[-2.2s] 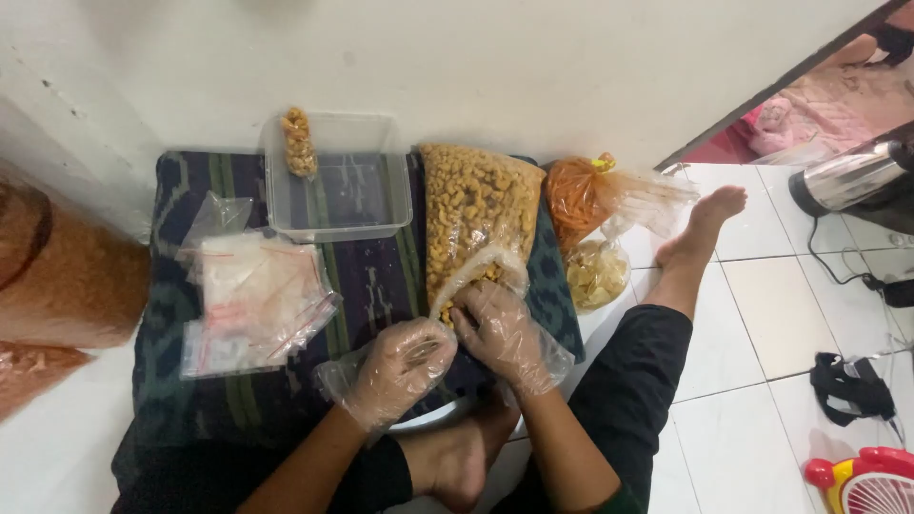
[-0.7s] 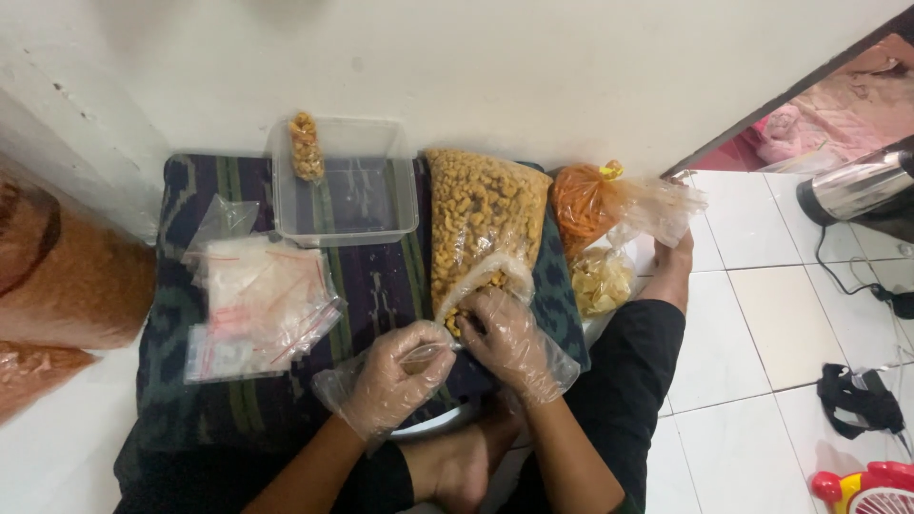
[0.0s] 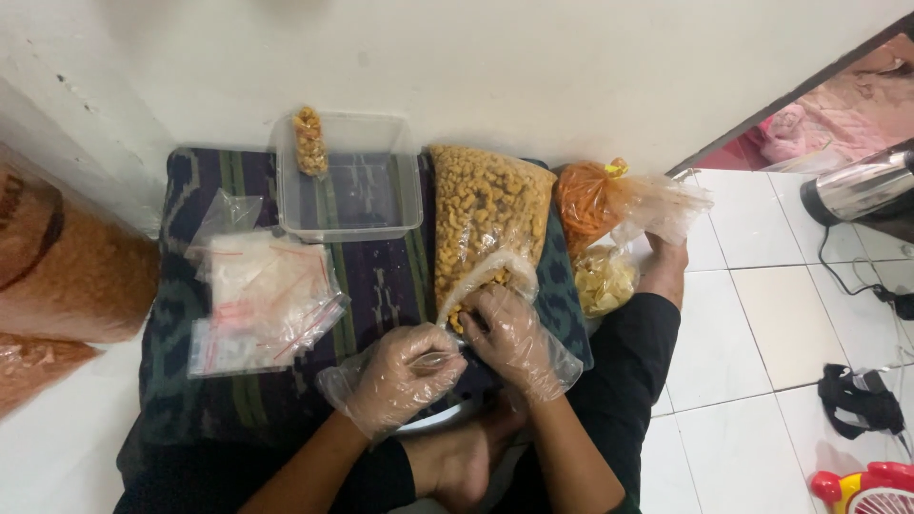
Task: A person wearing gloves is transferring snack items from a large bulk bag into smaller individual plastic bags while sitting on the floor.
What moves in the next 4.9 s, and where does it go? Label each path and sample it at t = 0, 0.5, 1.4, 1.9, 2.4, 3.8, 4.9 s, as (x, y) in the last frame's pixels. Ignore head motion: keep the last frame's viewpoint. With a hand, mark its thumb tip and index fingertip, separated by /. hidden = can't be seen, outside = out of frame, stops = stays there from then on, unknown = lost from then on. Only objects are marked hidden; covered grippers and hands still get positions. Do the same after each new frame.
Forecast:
left hand: (463, 363)/(450, 365) (464, 362)/(443, 368) (464, 364)/(444, 370) (467, 363)/(456, 367) (472, 368)/(464, 369) (465, 366)/(454, 366) (478, 374)/(444, 377)
right hand: (464, 312)/(466, 304) (466, 312)/(466, 303) (468, 312)/(466, 306) (467, 312)/(466, 301) (468, 313)/(466, 306) (471, 316)/(480, 317) (468, 322)/(469, 321)

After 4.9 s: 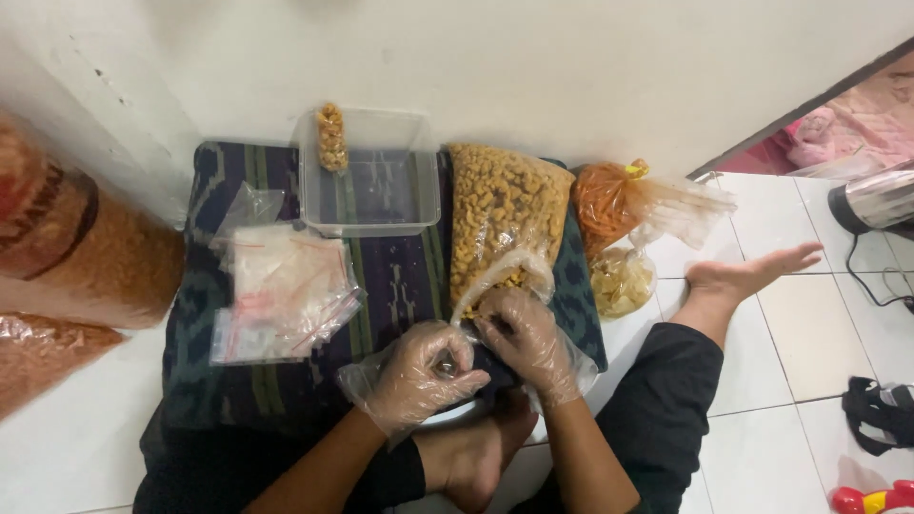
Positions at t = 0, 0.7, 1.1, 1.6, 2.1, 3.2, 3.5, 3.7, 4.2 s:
right hand: (483, 319)/(484, 318) (493, 308)/(495, 308) (484, 313)/(488, 305) (479, 317)/(479, 313) (485, 326)/(465, 313) (480, 323)/(472, 314) (479, 325)/(466, 311) (473, 333)/(461, 311) (481, 315)/(475, 309)

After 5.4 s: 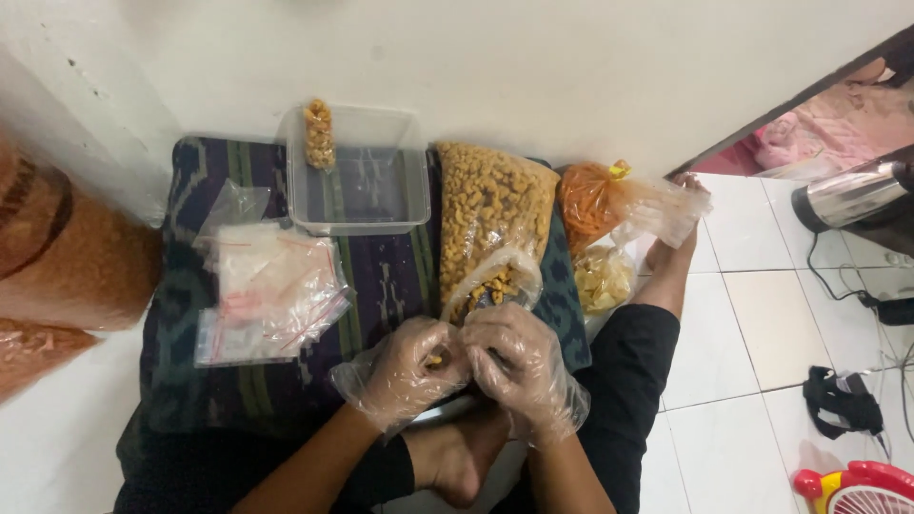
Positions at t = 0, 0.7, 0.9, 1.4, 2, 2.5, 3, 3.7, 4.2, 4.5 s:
right hand: (472, 349)/(463, 341) (457, 315)/(460, 308) (458, 314)/(460, 304) (464, 314)/(457, 303) (456, 314)/(457, 311) (447, 323)/(450, 310) (455, 313)/(471, 313) (457, 309)/(466, 315) (471, 306)/(471, 305) (446, 315)/(446, 301)

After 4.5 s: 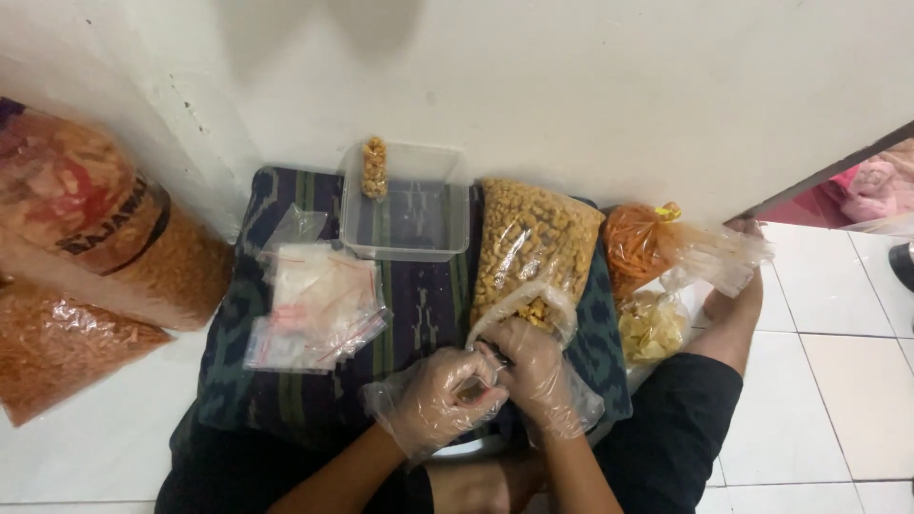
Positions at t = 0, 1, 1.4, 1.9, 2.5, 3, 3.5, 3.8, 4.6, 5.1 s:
right hand: (479, 346)/(480, 331) (485, 334)/(493, 333) (503, 331)/(506, 318) (509, 326)/(502, 317) (497, 333)/(502, 326) (506, 321)/(507, 319) (484, 334)/(490, 335) (496, 337)/(503, 328) (508, 335)/(504, 323) (489, 342)/(488, 326)

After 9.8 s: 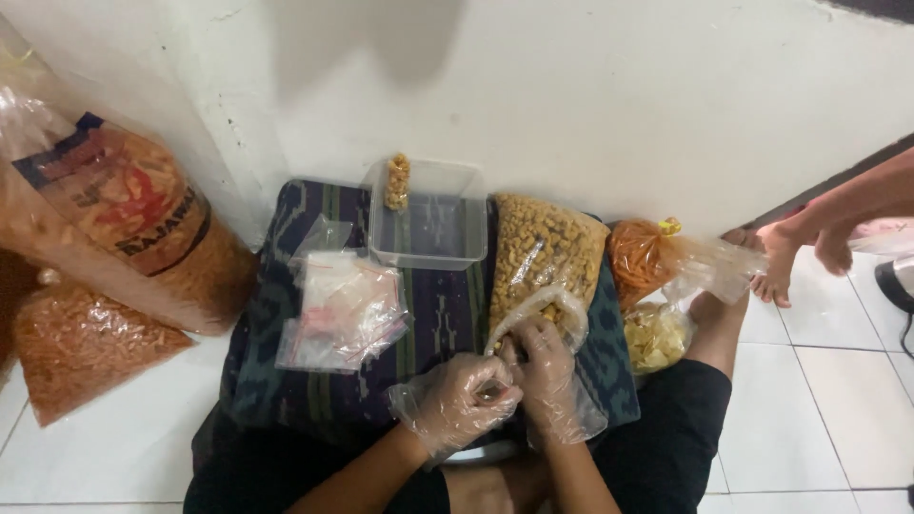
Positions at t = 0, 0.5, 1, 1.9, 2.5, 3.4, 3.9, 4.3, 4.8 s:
left hand: (518, 390)/(496, 398) (518, 389)/(496, 397) (517, 388)/(493, 396) (519, 386)/(497, 395) (523, 385)/(502, 395) (519, 388)/(493, 398) (522, 396)/(491, 400) (527, 396)/(506, 395) (529, 402)/(519, 405)
right hand: (510, 340)/(512, 328) (516, 345)/(514, 331) (517, 340)/(516, 330) (526, 334)/(525, 324) (525, 338)/(523, 323) (535, 340)/(523, 321) (519, 334)/(521, 329) (513, 340)/(521, 337) (511, 339)/(514, 340)

